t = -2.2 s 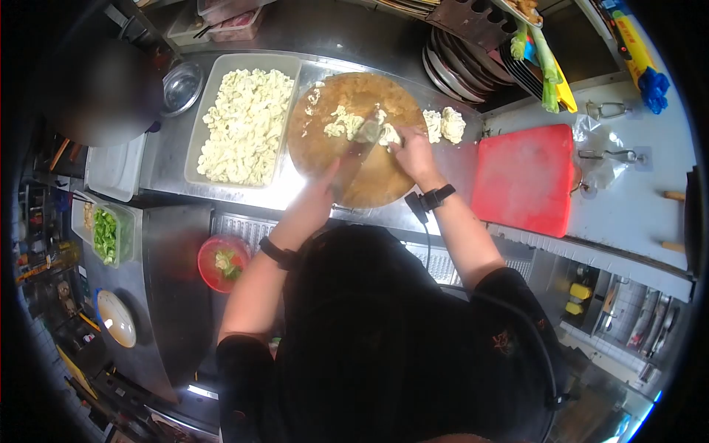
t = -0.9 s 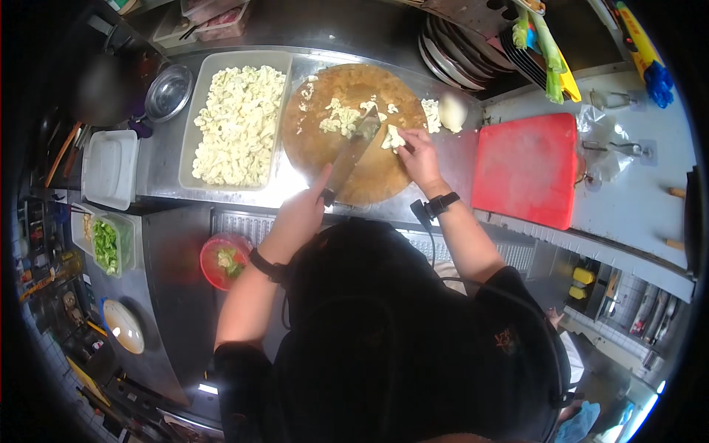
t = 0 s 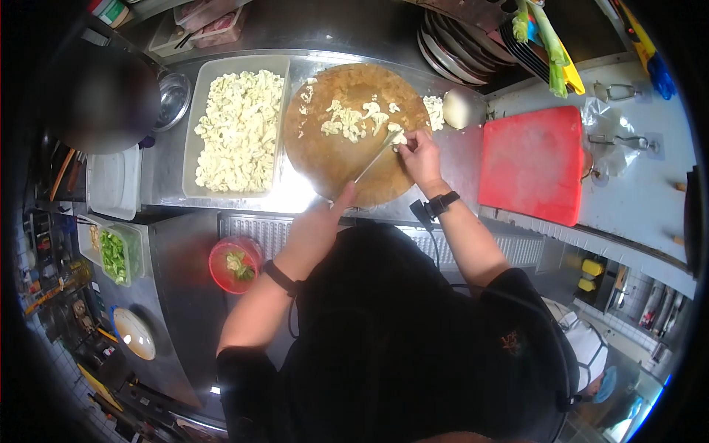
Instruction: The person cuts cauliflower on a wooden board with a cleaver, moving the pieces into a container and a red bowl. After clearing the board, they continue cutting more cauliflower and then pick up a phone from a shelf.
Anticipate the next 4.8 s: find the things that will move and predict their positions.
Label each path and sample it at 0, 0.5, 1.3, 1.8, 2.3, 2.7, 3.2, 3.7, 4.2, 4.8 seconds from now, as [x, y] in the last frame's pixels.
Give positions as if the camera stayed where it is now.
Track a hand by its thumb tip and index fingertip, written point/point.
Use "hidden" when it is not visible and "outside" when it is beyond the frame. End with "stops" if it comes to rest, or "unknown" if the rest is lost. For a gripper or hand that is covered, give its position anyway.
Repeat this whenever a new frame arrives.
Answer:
cleaver: [374, 158] [359, 159] [357, 161] [373, 168] [369, 165] [379, 166] [356, 154] [340, 137] [346, 140] [347, 135]
small cauliflower piece: [397, 135] [396, 141] [397, 149] [398, 146] [398, 147] [400, 146] [396, 150] hidden hidden hidden
left hand: [327, 219]/[349, 184] [331, 204]/[338, 167] [326, 204]/[335, 168] [319, 217]/[344, 187] [322, 218]/[338, 186] [328, 218]/[347, 186] [323, 209]/[323, 171] [320, 185]/[323, 149] [338, 178]/[326, 149] [339, 171]/[326, 140]
right hand: [400, 147]/[406, 139] [403, 149]/[406, 140] [409, 159]/[410, 152] [401, 156]/[408, 148] [405, 159]/[410, 154] [406, 158]/[411, 157] [399, 160]/[404, 146] [354, 154]/[367, 102] [342, 139]/[358, 100] [340, 122]/[350, 101]

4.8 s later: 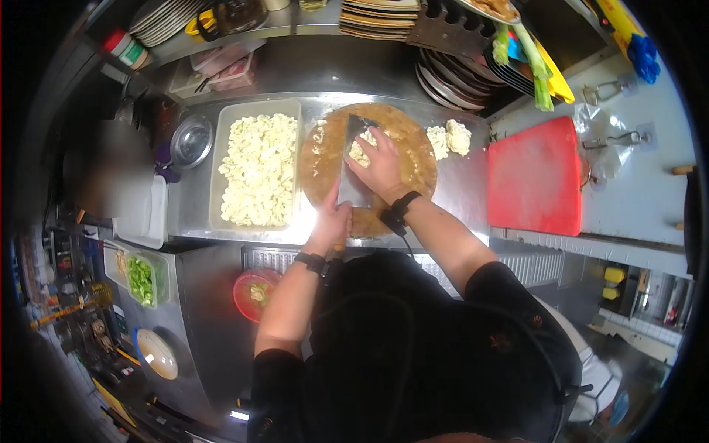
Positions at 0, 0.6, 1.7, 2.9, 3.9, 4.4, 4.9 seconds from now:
cleaver: [357, 172] [220, 183] [221, 204] [350, 138] [347, 168] [333, 173] [324, 190]
pile of chopped cauliflower: [362, 147] [260, 169] hidden hidden hidden hidden hidden
large cauliflower chunk: [436, 142] [436, 142] [436, 142] [439, 142] [455, 158] [380, 162] [365, 168]
left hand: [351, 204]/[338, 177] [231, 234]/[213, 208] [245, 258]/[219, 240] [331, 182]/[331, 154] [331, 220]/[330, 187] [312, 219]/[309, 184] [294, 244]/[299, 210]
right hand: [349, 160]/[356, 140] [302, 190]/[284, 153] [301, 168]/[284, 136] [435, 152]/[439, 158] [456, 167]/[452, 165] [379, 183]/[395, 158] [371, 185]/[379, 168]

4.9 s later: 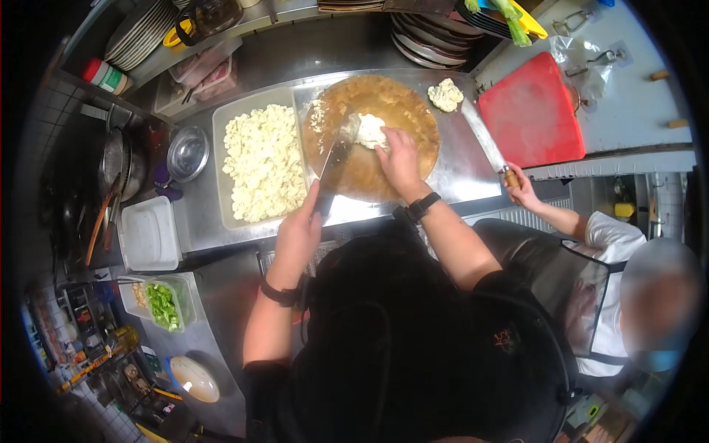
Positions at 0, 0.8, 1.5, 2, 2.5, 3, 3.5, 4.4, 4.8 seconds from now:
cleaver: [337, 157] [346, 162] [344, 164] [330, 170] [315, 175] [310, 180] [325, 167] [345, 150] [342, 168]
large cauliflower chunk: [370, 131] [364, 132] [386, 134] [401, 116] [422, 121] stops
medium cauliflower piece: hidden hidden [342, 119] [342, 119] [326, 118] [342, 128] [357, 127] [355, 132] [355, 136]
left hand: [317, 218]/[316, 182] [322, 219]/[328, 187] [323, 213]/[320, 182] [315, 218]/[311, 185] [307, 232]/[297, 197] [302, 232]/[291, 197] [312, 220]/[309, 185] [329, 204]/[331, 170] [324, 219]/[322, 185]
right hand: [378, 148]/[383, 130] [379, 147]/[378, 132] [400, 144]/[399, 131] [405, 128]/[411, 115] [337, 122]/[345, 105] [356, 122]/[358, 112] [368, 132]/[374, 115] [379, 138]/[379, 126] [381, 139]/[378, 129]

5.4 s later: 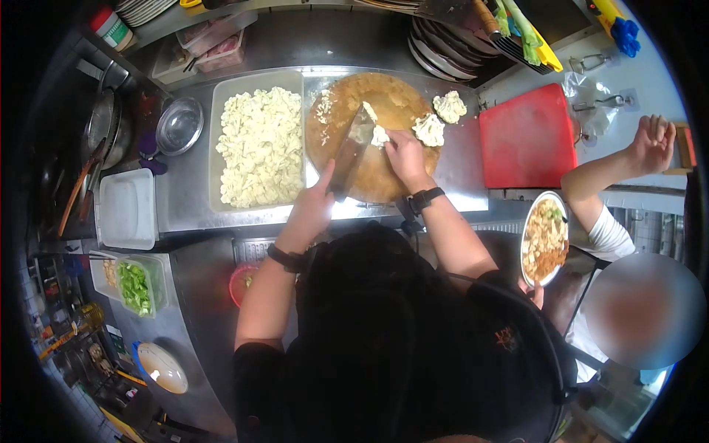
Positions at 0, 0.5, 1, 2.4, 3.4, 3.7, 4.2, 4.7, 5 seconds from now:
cleaver: [351, 150] [359, 158] [352, 160] [374, 164] [377, 166] [386, 172] [375, 158] [380, 152] [382, 152]
medium cauliflower piece: [380, 136] [386, 134] [387, 140] [410, 151] [417, 143] [422, 140] hidden hidden hidden
left hand: [329, 196]/[331, 160] [324, 217]/[336, 183] [327, 203]/[329, 170] [327, 222]/[347, 189] [331, 220]/[351, 190] [336, 223]/[361, 194] [341, 212]/[350, 180] [350, 200]/[358, 169] [353, 202]/[361, 169]
right hand: [385, 143]/[385, 133] [385, 141]/[390, 135] [391, 149]/[392, 142] [395, 160]/[398, 151] [400, 160]/[402, 150] [401, 158]/[406, 151] [423, 146]/[429, 137] [426, 140]/[432, 120] [424, 145]/[429, 123]

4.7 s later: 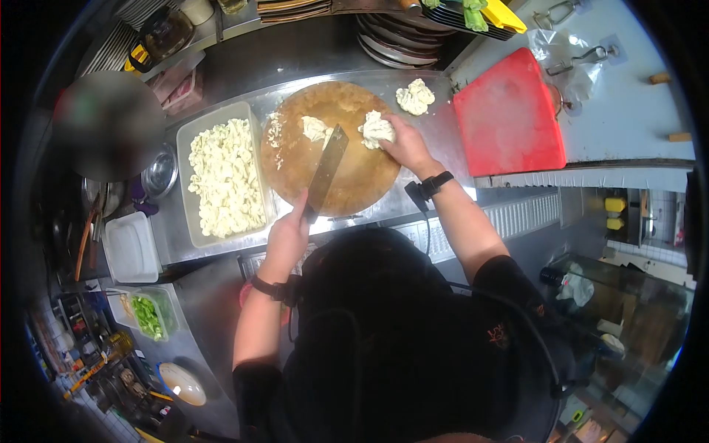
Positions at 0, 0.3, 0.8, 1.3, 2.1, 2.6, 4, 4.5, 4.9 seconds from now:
cleaver: [327, 168] [329, 168] [329, 163] [325, 159] [315, 170] [256, 145] [245, 156] [187, 194] [250, 170]
large cauliflower chunk: [377, 130] [374, 139] [379, 145] [374, 134] [348, 149] stops
cauliflower floret: hidden hidden hidden hidden [341, 171] [335, 186] [349, 180] [349, 180] [344, 174]
left hand: [304, 221]/[306, 190] [308, 223]/[308, 189] [310, 216]/[310, 183] [308, 211]/[307, 179] [296, 232]/[295, 199] [267, 202]/[254, 173] [263, 198]/[239, 181] [212, 241]/[189, 222] [255, 236]/[237, 207]
right hand: [380, 142]/[384, 119] [379, 149]/[383, 123] [384, 158]/[389, 121] [381, 140]/[384, 125] [342, 178]/[348, 166] [338, 194]/[340, 183] [263, 144]/[244, 119] [325, 143]/[315, 129] [347, 184]/[349, 164]

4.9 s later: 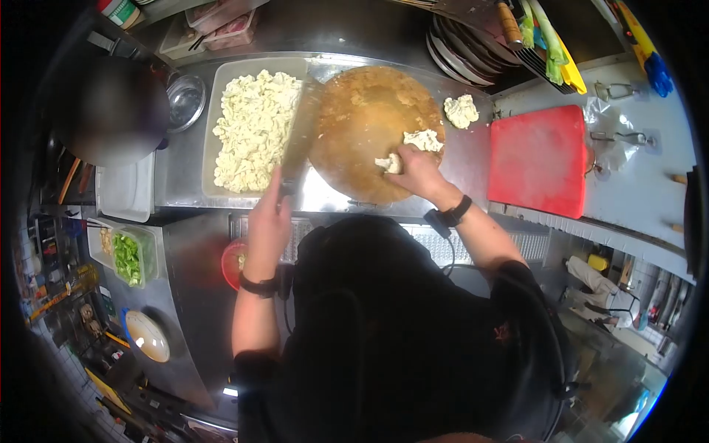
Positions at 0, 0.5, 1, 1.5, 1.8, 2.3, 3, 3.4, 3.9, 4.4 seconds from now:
cleaver: [301, 131] [352, 145] [322, 118] [360, 140] [364, 141] [353, 143] [360, 144] [359, 144] [356, 150] [363, 140]
cauliflower floret: [389, 164] [382, 119] [383, 115] [385, 112] [385, 112] [389, 116] [389, 118] stops
left hand: [286, 201]/[276, 165] [328, 196]/[332, 160] [306, 171]/[318, 135] [326, 202]/[337, 170] [333, 196]/[347, 163] [330, 192]/[332, 156] [335, 190]/[341, 154] [336, 193]/[334, 161] [327, 204]/[334, 170] [334, 193]/[343, 157]
right hand: [388, 175]/[394, 155] [376, 130]/[386, 116] [384, 127]/[389, 110] [390, 116]/[392, 108] [390, 117]/[391, 109] [392, 121]/[395, 112] [392, 125]/[397, 119] stops

